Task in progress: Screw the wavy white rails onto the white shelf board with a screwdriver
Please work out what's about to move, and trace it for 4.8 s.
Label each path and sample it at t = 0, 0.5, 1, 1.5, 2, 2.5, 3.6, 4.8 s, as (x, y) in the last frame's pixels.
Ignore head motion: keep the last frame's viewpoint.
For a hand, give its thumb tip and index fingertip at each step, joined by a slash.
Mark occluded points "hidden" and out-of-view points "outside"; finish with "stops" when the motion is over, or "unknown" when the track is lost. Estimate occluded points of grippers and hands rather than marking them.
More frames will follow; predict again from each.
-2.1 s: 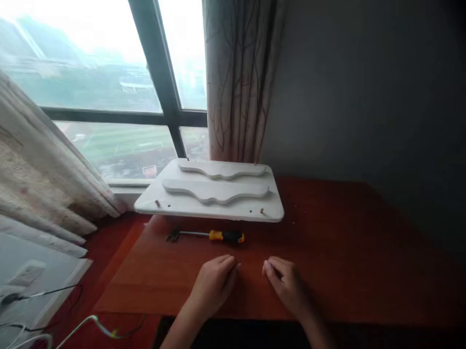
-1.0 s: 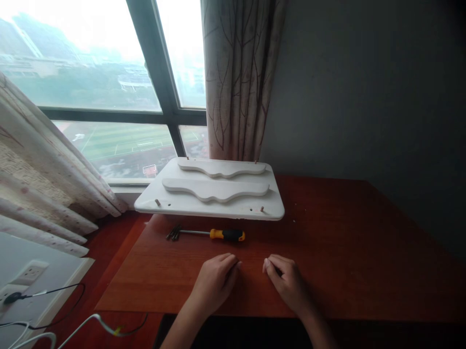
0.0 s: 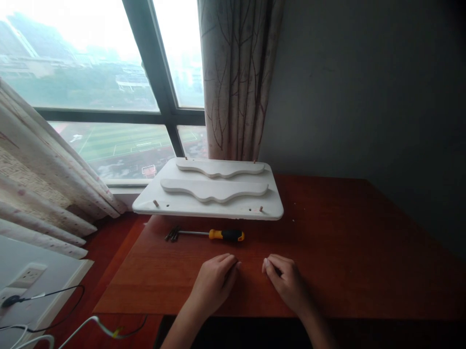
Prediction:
left hand: (237, 264)/(233, 277) (237, 264)/(234, 276) (237, 264)/(235, 276) (237, 264)/(234, 276) (237, 264)/(233, 276) (237, 264)/(234, 276) (237, 264)/(235, 276) (179, 237)/(179, 230)
right hand: (265, 260)/(269, 279) (265, 260)/(268, 278) (265, 261)/(268, 279) (265, 260)/(269, 279) (265, 260)/(268, 278) (265, 261)/(268, 279) (265, 260)/(268, 278) (241, 247)/(233, 241)

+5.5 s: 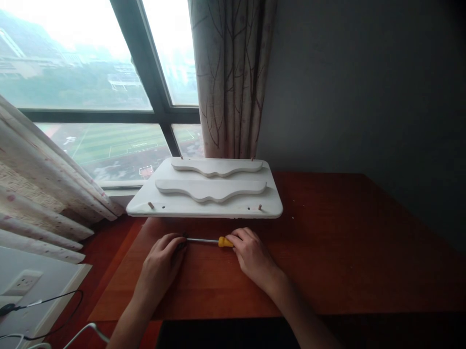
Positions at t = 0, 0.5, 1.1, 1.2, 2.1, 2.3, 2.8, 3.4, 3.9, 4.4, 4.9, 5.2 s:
yellow and black screwdriver: (222, 242) (265, 270) (270, 274) stops
bunch of dark screws: (182, 243) (219, 267) (225, 269) (225, 270) (223, 277) stops
left hand: (185, 246)/(186, 243) (217, 277)/(224, 271) (222, 282)/(229, 276) (222, 282)/(229, 278) (223, 286)/(228, 263) (223, 285)/(228, 265) (224, 288)/(230, 267) (224, 283)/(231, 269) (224, 286)/(229, 266) (224, 287)/(230, 267) (225, 290)/(232, 270) (189, 238)/(190, 228)
right hand: (238, 246)/(223, 240) (285, 277)/(268, 269) (291, 279)/(273, 272) (291, 279)/(273, 272) (292, 279)/(274, 272) (291, 278)/(274, 271) (292, 279)/(274, 272) (292, 279)/(273, 272) (293, 278)/(275, 273) (293, 278)/(274, 273) (289, 281)/(273, 270) (286, 239)/(280, 232)

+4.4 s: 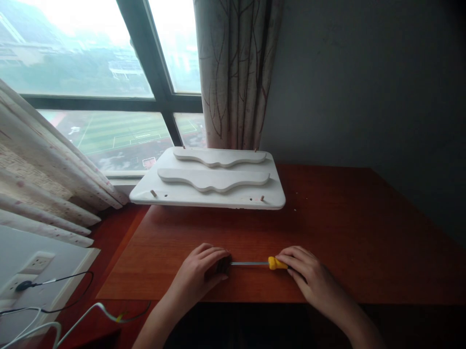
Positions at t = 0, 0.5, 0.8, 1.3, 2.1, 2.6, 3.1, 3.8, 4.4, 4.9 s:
white shelf board: (213, 176) (213, 176) (213, 176) (213, 176) (237, 184) (249, 196) (249, 202) stops
left hand: (224, 273)/(231, 255) (225, 276)/(232, 257) (190, 225)/(192, 216) (155, 191)/(155, 192) (181, 206)/(182, 207) (190, 220)/(189, 221) (186, 232)/(185, 233) (186, 231)/(183, 232) (185, 231)/(181, 233) (193, 211)/(192, 203)
right hand: (292, 267)/(274, 262) (288, 270)/(272, 259) (287, 229)/(282, 223) (263, 196)/(263, 200) (294, 206)/(293, 210) (314, 227)/(311, 232) (318, 235)/(314, 238) (318, 234)/(315, 235) (317, 232)/(317, 238) (305, 210)/(303, 201)

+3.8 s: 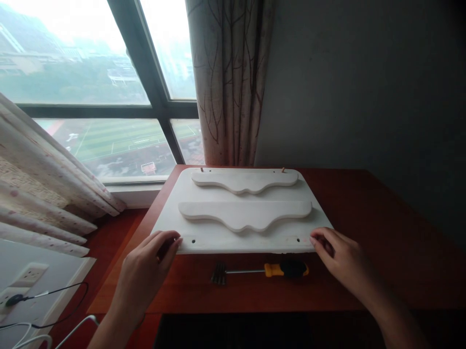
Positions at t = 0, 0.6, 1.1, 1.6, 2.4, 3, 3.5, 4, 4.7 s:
wavy white rail: (245, 181) (245, 181) (245, 181) (245, 181) (245, 179) (244, 173) (244, 161) stops
left hand: (180, 240)/(177, 241) (180, 240)/(175, 242) (187, 219)/(187, 211) (194, 207)/(194, 202) (202, 184)/(202, 178) (201, 177)/(201, 173) (203, 164)/(201, 160) stops
right hand: (314, 239)/(312, 240) (313, 238)/(313, 243) (301, 215)/(299, 206) (300, 205)/(297, 196) (290, 184)/(290, 176) (290, 180)/(288, 172) (290, 163)/(286, 160) (288, 164)/(284, 161) (286, 167)/(283, 164)

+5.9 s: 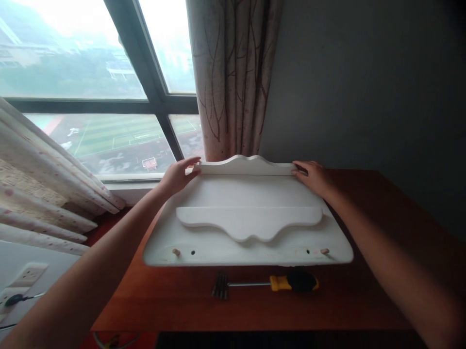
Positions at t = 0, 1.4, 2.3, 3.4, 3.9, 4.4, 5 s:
wavy white rail: (250, 221) (250, 207) (252, 224) (250, 242) stops
left hand: (201, 170)/(200, 160) (189, 212)/(194, 204) (178, 233)/(178, 218) (170, 253)/(169, 239) stops
right hand: (293, 171)/(290, 165) (312, 213)/(305, 202) (332, 231)/(322, 219) (335, 252)/(325, 238) (334, 254)/(325, 240) stops

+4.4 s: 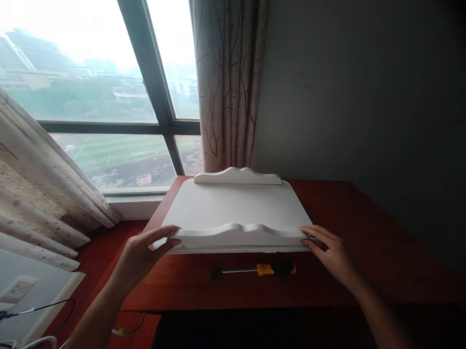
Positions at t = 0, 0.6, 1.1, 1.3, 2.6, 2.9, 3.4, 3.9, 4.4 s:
left hand: (178, 241)/(176, 231) (178, 241)/(177, 231) (178, 241)/(176, 231) (177, 242)/(176, 231) (180, 244)/(178, 233) (180, 244)/(179, 233) (177, 245)/(178, 233) (180, 244)/(178, 234) (162, 217)/(162, 210)
right hand: (304, 240)/(298, 231) (304, 241)/(298, 231) (305, 233)/(300, 224) (306, 236)/(300, 226) (304, 240)/(298, 230) (304, 241)/(299, 230) (304, 241)/(299, 231) (304, 241)/(299, 231) (315, 222)/(313, 216)

